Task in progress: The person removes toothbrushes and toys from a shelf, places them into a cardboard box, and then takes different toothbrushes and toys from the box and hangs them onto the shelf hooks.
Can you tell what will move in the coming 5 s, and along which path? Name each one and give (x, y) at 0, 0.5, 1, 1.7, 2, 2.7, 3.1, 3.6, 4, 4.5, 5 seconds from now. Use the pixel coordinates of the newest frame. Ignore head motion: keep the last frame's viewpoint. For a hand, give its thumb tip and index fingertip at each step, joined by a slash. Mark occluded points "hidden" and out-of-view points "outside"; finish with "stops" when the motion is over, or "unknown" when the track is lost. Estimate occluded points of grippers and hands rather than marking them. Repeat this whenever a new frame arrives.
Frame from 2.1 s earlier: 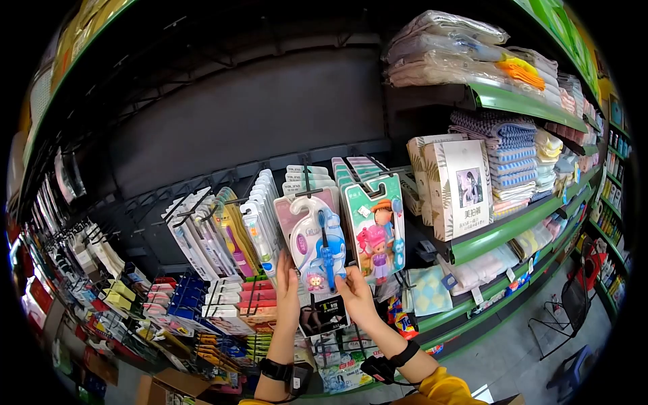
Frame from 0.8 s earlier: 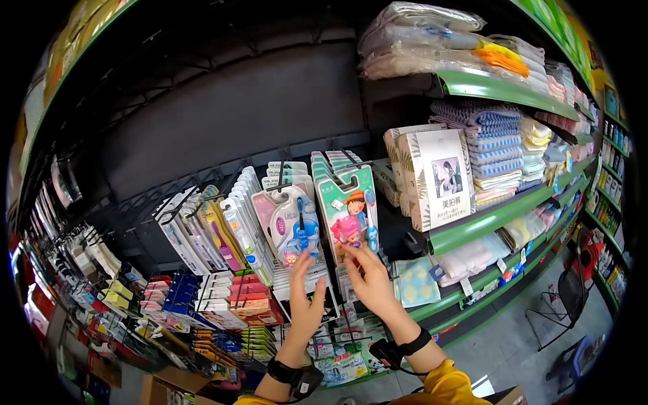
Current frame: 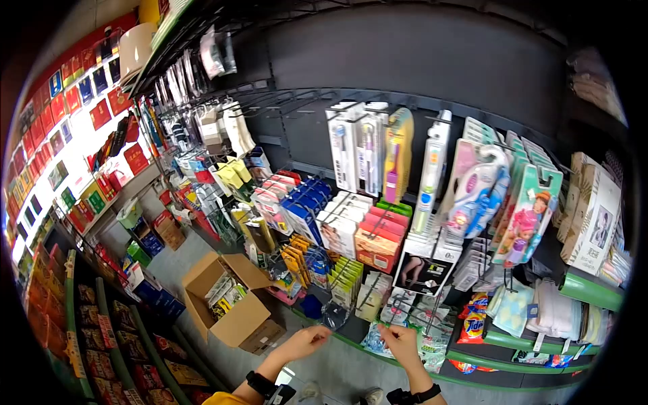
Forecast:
bunch of narrow white toothbrush packs: (372, 150) (372, 150) (372, 150) (372, 150) (372, 150) (372, 150) (376, 136) (378, 134) (378, 136) (369, 146) (366, 148)
left hand: (326, 339)/(330, 330) (263, 300)/(269, 290) (309, 139)/(321, 143) (328, 124)/(350, 130) (322, 131)/(344, 138) (326, 162)/(336, 146) (373, 138)/(365, 124) (387, 132)/(379, 116) (384, 130)/(380, 115) (372, 139)/(369, 125) (358, 154)/(343, 132)
right hand: (380, 324)/(382, 338) (294, 285)/(296, 278) (331, 152)/(364, 145) (325, 146)/(355, 130) (315, 155)/(353, 143) (355, 166)/(375, 155) (368, 144)/(394, 137) (374, 137)/(393, 127) (370, 136)/(380, 128) (360, 149)/(382, 134) (367, 173)/(382, 156)

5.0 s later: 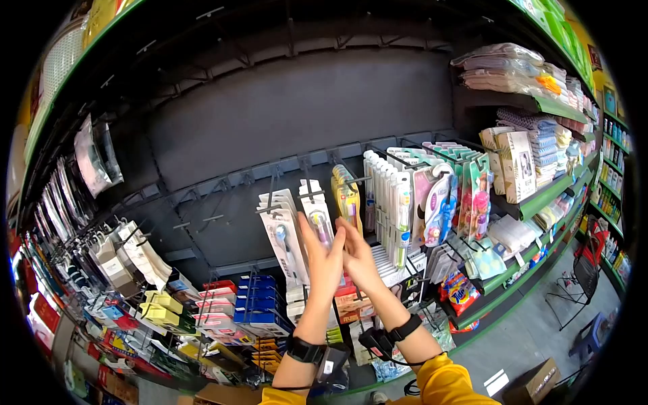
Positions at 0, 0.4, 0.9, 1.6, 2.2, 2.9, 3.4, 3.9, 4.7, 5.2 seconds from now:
bunch of narrow white toothbrush packs: (318, 219) (313, 235) stops
bunch of gold packs with purple toothbrushes: (347, 199) (345, 192) (342, 198) (350, 210) (319, 255) stops
left hand: (339, 229)/(300, 213) (364, 210)/(333, 200) (363, 188)/(334, 182) (374, 204)/(343, 191) (308, 304)/(322, 277) outside outside outside unknown
right hand: (343, 242)/(345, 219) (363, 209)/(367, 198) (361, 186)/(347, 181) (376, 200)/(360, 195) (325, 323)/(321, 293) outside/(254, 401) outside outside unknown

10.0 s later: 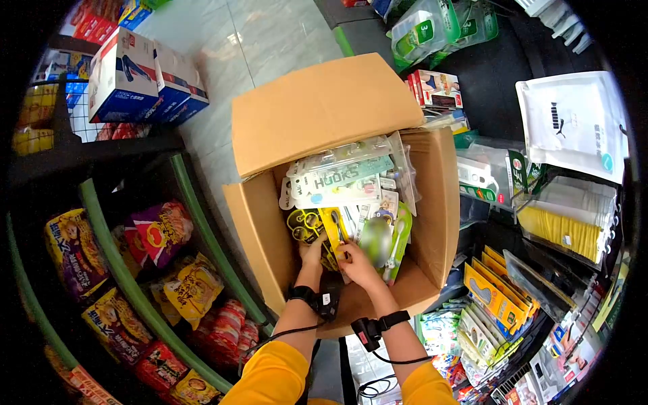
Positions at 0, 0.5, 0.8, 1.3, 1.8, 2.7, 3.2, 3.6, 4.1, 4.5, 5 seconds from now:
black toothbrush pack with yellow border: (308, 231) (314, 250) (316, 277) outside hidden hidden hidden hidden hidden hidden hidden
black toothbrush pack with yellow border: hidden (303, 263) (304, 305) hidden hidden hidden hidden hidden hidden hidden hidden
left hand: (325, 228)/(315, 227) (326, 248)/(313, 244) (321, 266)/(303, 261) outside unknown
right hand: (341, 260)/(338, 247) (348, 260)/(346, 246) (353, 278)/(355, 264) outside unknown

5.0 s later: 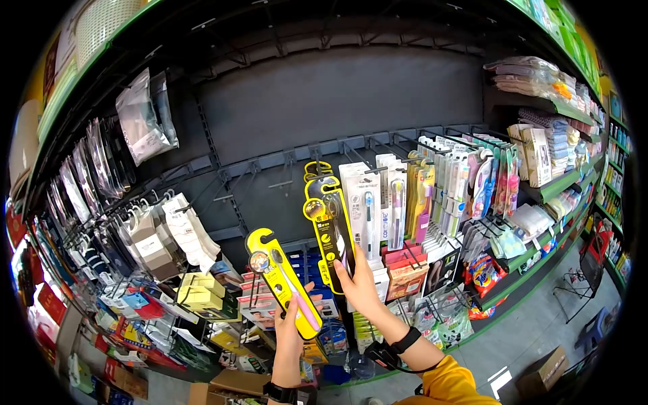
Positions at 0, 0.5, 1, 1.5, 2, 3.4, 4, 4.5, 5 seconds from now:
black toothbrush pack with yellow border: (332, 235) (327, 218) (318, 172) (318, 172) (318, 172) hidden hidden hidden hidden
yellow pack with pink toothbrush: (285, 282) (305, 263) (325, 232) (330, 225) (324, 215) hidden hidden hidden hidden
left hand: (290, 294)/(295, 281) (311, 284)/(311, 278) (334, 255)/(333, 250) (331, 240)/(333, 239) (326, 243)/(314, 235) outside outside outside outside
right hand: (339, 261)/(351, 241) (334, 239)/(345, 222) (349, 257)/(350, 258) (346, 245)/(348, 248) (345, 239)/(346, 239) outside outside outside outside

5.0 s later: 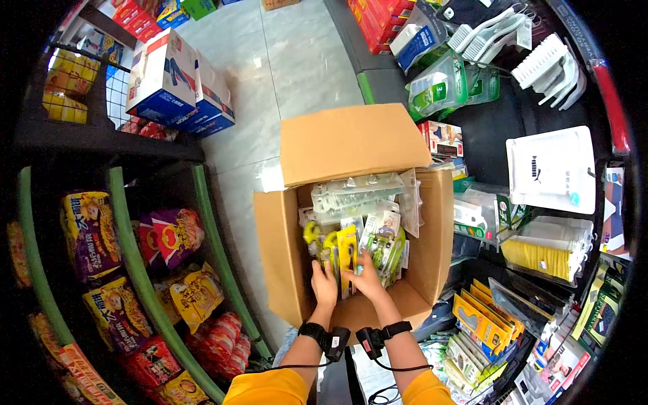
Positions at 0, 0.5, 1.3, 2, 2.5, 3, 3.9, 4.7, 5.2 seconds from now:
yellow pack with blue toothbrush: (315, 243) (290, 247) hidden hidden hidden hidden hidden hidden hidden
yellow pack with dark toothbrush: (348, 255) (362, 271) hidden hidden hidden hidden hidden (361, 311) (361, 311)
left hand: (330, 262)/(325, 266) (306, 258)/(303, 246) unknown
right hand: (343, 270)/(361, 248) (356, 275)/(363, 264) unknown

